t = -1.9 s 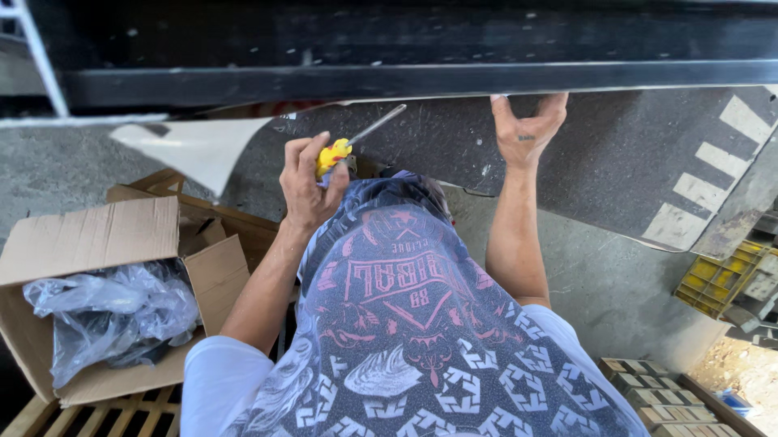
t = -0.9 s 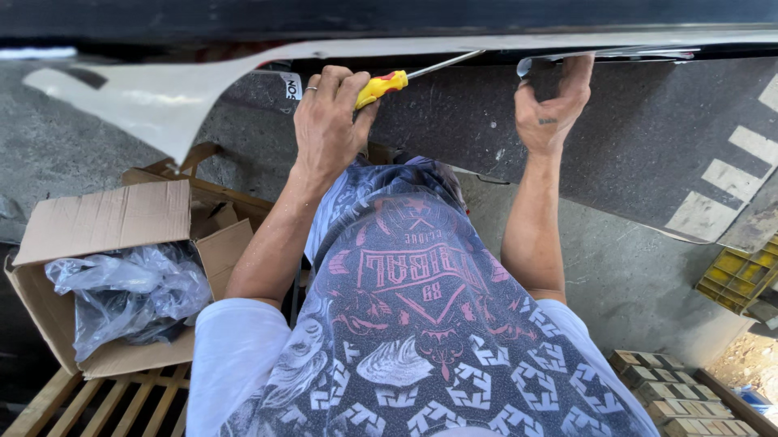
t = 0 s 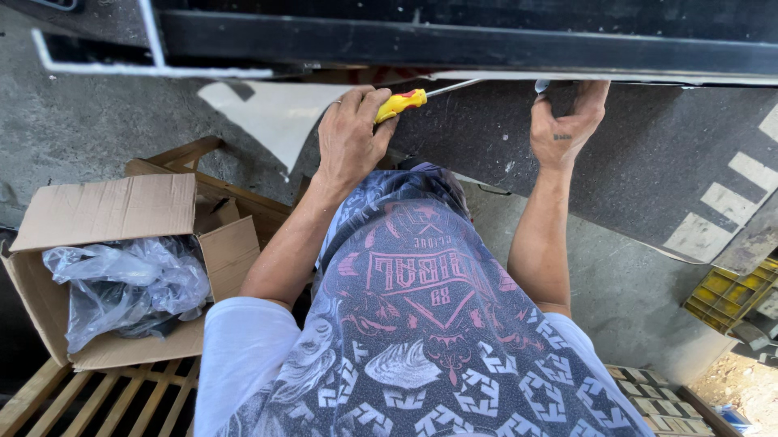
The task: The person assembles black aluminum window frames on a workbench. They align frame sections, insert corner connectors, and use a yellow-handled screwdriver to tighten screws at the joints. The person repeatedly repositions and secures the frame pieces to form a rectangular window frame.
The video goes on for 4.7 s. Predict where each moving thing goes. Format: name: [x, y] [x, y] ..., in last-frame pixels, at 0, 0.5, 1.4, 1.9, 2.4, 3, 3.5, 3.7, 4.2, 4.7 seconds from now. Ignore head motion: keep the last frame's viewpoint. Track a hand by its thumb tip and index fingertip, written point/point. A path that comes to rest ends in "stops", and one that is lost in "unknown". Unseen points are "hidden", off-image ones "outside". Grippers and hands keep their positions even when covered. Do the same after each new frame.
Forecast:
yellow-handled screwdriver: [418, 97] [413, 99] [402, 149] [465, 154] [589, 121] [578, 98] [559, 89] [551, 86] [534, 79] [533, 75]
black window sash with latch: [562, 95] [564, 99] [437, 71] outside [447, 13] [452, 60] [447, 58] [445, 56] [440, 53] [427, 23]
left hand: [394, 118]/[386, 91] [389, 123]/[381, 96] [396, 151]/[377, 134] [450, 157]/[455, 138] [444, 73]/outside [394, 51]/[386, 19] [348, 30]/[338, 20] [340, 28]/[336, 14] [439, 69]/[426, 22] [438, 66]/[412, 24]
right hand: [546, 102]/[589, 48] [553, 99]/[578, 60] [403, 91]/[452, 37] [475, 196]/[473, 140] [586, 141]/[596, 123] [582, 102]/[581, 93] [527, 85]/[524, 101] [523, 90]/[521, 95] [532, 82]/[535, 77] [534, 76]/[539, 76]

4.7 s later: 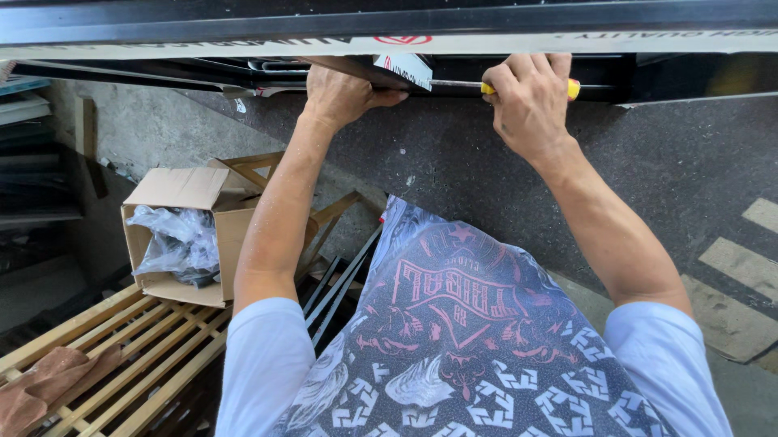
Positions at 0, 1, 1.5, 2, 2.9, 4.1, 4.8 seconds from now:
yellow-handled screwdriver: [489, 87] [500, 83] [495, 72] [488, 82] [491, 87] [486, 88] [485, 79]
black window sash with latch: [377, 69] [382, 62] [377, 68] [378, 60] [372, 46] [373, 43] [358, 28]
left hand: [403, 100]/[376, 73] [400, 93]/[383, 63] [387, 95]/[377, 59] [404, 105]/[390, 68] [436, 54]/[419, 52] [436, 45]/[410, 38] [430, 38]/[394, 27]
right hand: [493, 88]/[493, 87] [490, 82]/[481, 81] [483, 84]/[465, 71] [471, 90]/[463, 75] [495, 93]/[503, 91] [481, 86]/[496, 78] [487, 85]/[490, 76]

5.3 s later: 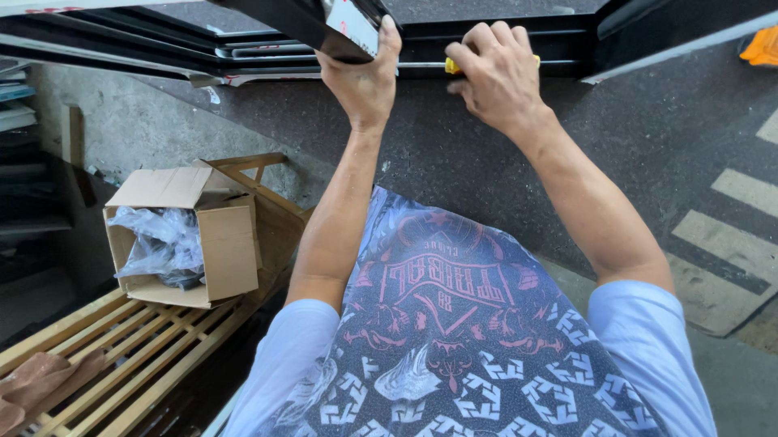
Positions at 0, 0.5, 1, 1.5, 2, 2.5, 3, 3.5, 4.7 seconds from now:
black window sash with latch: [322, 25] [324, 26] [332, 28] [324, 20] [328, 24] [339, 41] [346, 33] [343, 38] [367, 45]
left hand: [390, 30]/[355, 21] [391, 31]/[348, 20] [401, 28]/[362, 22] [398, 32]/[357, 21] [383, 88]/[342, 33] [335, 62]/[312, 44] [341, 62]/[317, 26] [342, 66]/[315, 19] [346, 68]/[317, 23]
right hand: [454, 84]/[455, 57] [451, 66]/[461, 64] [452, 77]/[465, 63] [454, 72]/[460, 56] [452, 64]/[462, 53] [455, 65]/[463, 54] [458, 62]/[466, 55] [469, 69]/[468, 62] [468, 68]/[474, 63]

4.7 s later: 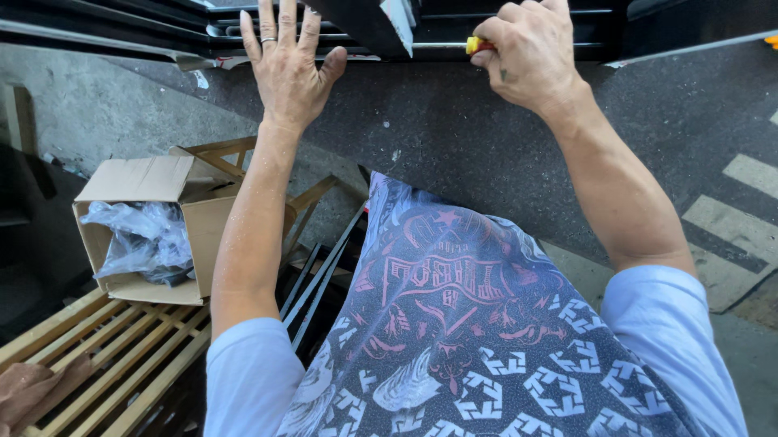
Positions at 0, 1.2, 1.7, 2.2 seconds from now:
yellow-handled screwdriver: [474, 46] [476, 39] [471, 42] [467, 32]
black window sash with latch: [371, 22] [342, 9] [343, 17] [343, 6]
right hand: [480, 50]/[486, 45] [497, 57]/[515, 35] [519, 53]/[535, 25] [513, 49]/[533, 17]

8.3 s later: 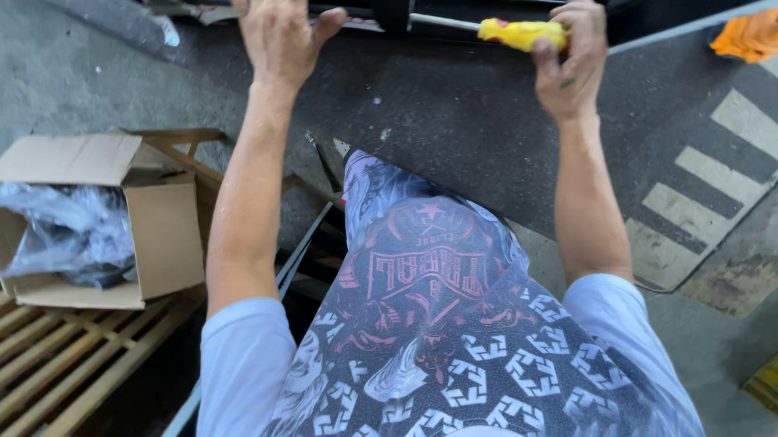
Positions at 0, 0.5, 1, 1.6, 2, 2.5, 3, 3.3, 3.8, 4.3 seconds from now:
yellow-handled screwdriver: [491, 30] [549, 134] [510, 124] stops
right hand: [538, 47]/[555, 31] [560, 156]/[592, 144] [588, 100]/[656, 72] outside outside outside outside outside outside outside

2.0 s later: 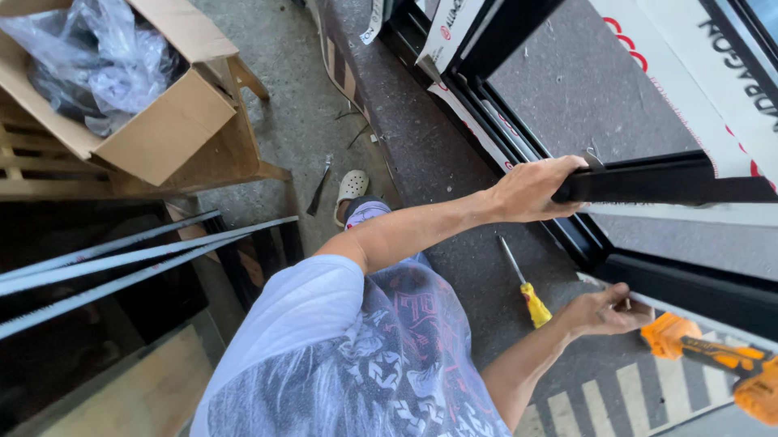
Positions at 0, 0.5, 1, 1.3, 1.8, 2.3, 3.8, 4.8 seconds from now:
yellow-handled screwdriver: [528, 290] [528, 290] [528, 290] [528, 290] [528, 290] [528, 290] [569, 296] [619, 296]
black window sash with latch: [656, 180] [653, 151] [653, 152] [650, 147] [648, 151] [661, 160] [667, 218] [665, 214]
black window sash with white branded tape: [681, 214] [681, 214] [681, 214] [681, 214] [681, 214] [681, 214] [639, 270] [600, 191]
left hand: [579, 207]/[587, 170] [583, 188]/[588, 146] [583, 188]/[589, 147] [577, 187]/[576, 147] [571, 189]/[572, 150] [580, 190]/[578, 152] [555, 186]/[590, 176] [556, 186]/[587, 175]
right hand: [626, 290]/[642, 298] [655, 311]/[665, 321] [658, 312]/[669, 322] [652, 311]/[665, 324] [643, 314]/[659, 323] [640, 318]/[652, 325] [553, 290]/[614, 267] [592, 291]/[600, 289]

